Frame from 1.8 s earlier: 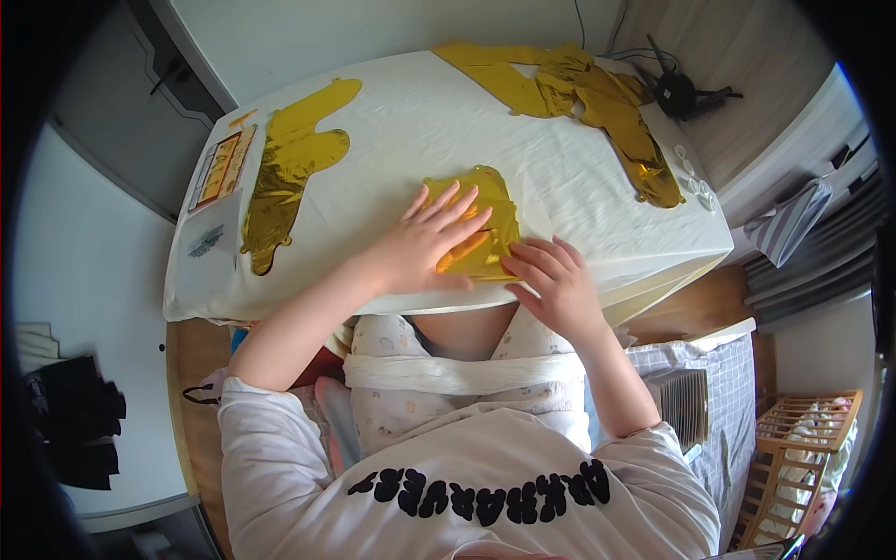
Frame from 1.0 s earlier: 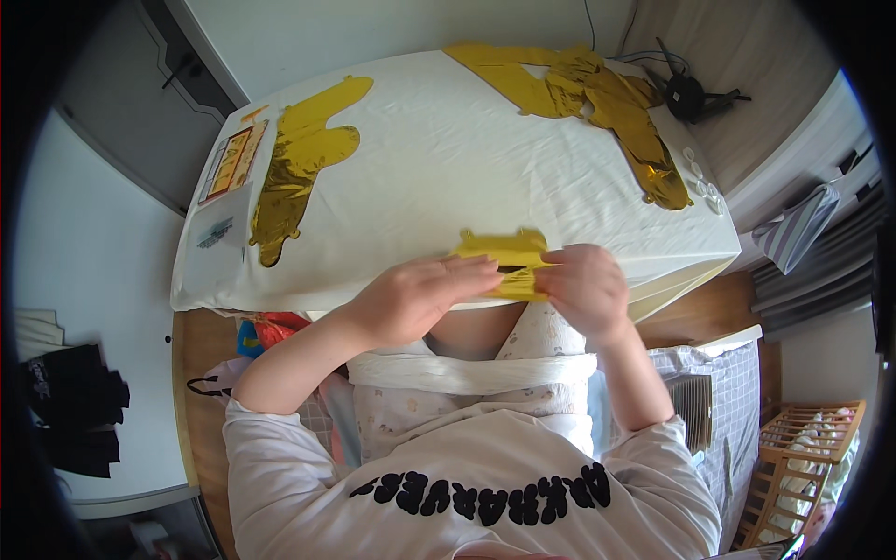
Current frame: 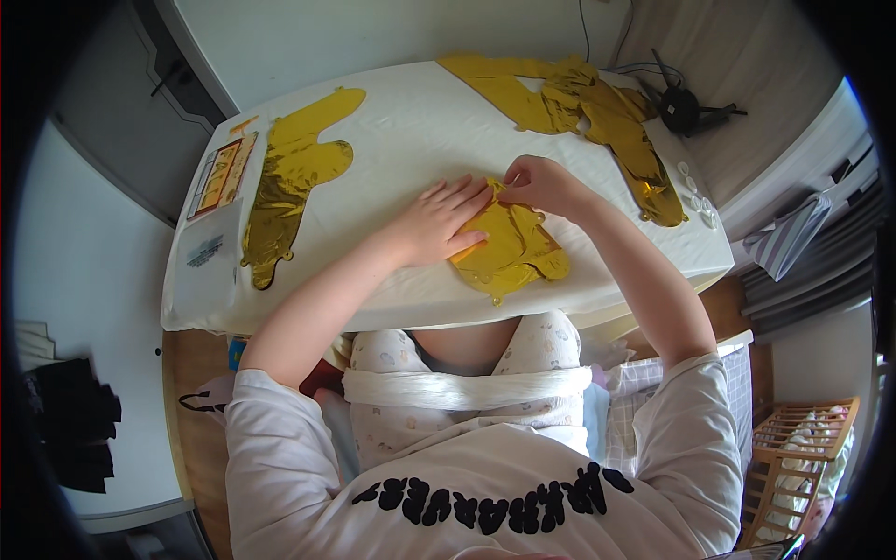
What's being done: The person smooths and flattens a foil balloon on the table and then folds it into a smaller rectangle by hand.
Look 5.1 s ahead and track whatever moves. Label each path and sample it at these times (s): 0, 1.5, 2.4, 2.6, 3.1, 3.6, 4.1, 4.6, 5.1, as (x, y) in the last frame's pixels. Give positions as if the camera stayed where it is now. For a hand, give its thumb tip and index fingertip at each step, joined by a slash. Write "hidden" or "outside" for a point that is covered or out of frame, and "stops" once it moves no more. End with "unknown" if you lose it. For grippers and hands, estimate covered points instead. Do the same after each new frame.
left hand: (481, 236)/(485, 188) (485, 224)/(483, 175) (500, 220)/(499, 182) (501, 220)/(500, 181) (504, 229)/(508, 190) (500, 234)/(507, 191) (497, 242)/(503, 193) (498, 248)/(503, 190) (499, 264)/(501, 168)
right hand: (503, 196)/(509, 185) (497, 189)/(499, 178) (518, 201)/(513, 180) (515, 199)/(507, 179) (520, 201)/(513, 184) (539, 226)/(523, 218) (541, 235)/(522, 224) (540, 245)/(525, 234) (526, 245)/(520, 226)

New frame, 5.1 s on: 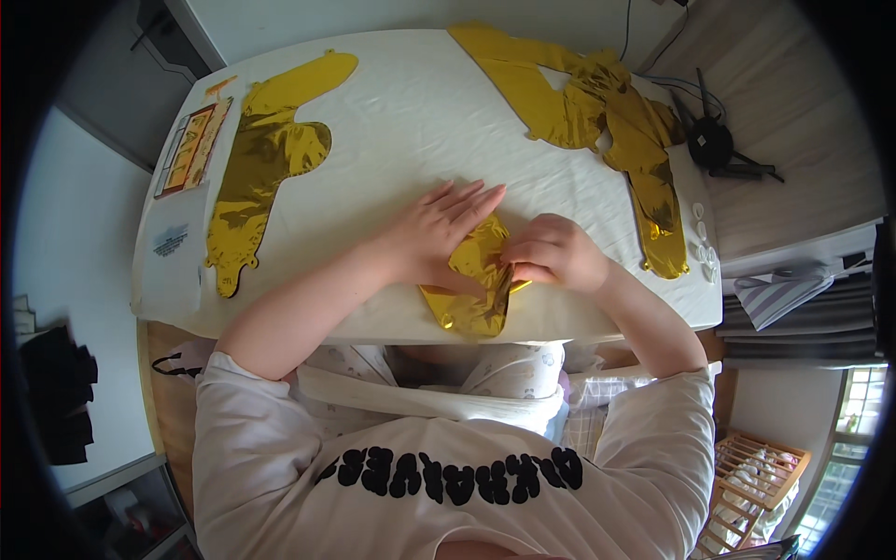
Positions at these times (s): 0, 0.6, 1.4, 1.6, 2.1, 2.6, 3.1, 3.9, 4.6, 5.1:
gold foil balloon: (477, 273) (468, 259) (469, 252) (467, 253) (474, 253) (475, 249) (478, 257) (468, 257) stops
left hand: (481, 292)/(501, 188) (473, 333)/(466, 306) (460, 297)/(460, 286) (456, 299)/(465, 277) (489, 300)/(476, 259) (462, 289)/(463, 256) (487, 315)/(479, 236) (447, 289)/(443, 249) (466, 293)/(484, 257) (461, 299)/(481, 262)
right hand: (512, 282)/(510, 260) (514, 262)/(513, 246) (506, 251)/(511, 240) (504, 246)/(507, 237) (504, 248)/(510, 237) (502, 245)/(507, 236) (502, 244)/(504, 233) (496, 246)/(497, 233) (485, 244)/(490, 229) (515, 265)/(507, 247)

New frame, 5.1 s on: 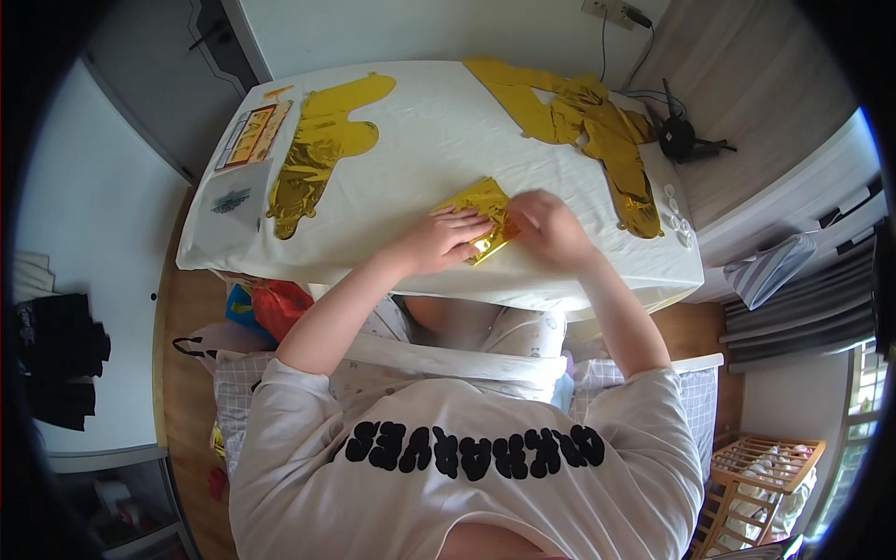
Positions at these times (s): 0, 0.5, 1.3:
left hand: (475, 250)/(490, 223) (477, 248)/(491, 224) (487, 226)/(497, 193)
right hand: (515, 220)/(509, 206) (511, 237)/(507, 224) (512, 238)/(507, 226)

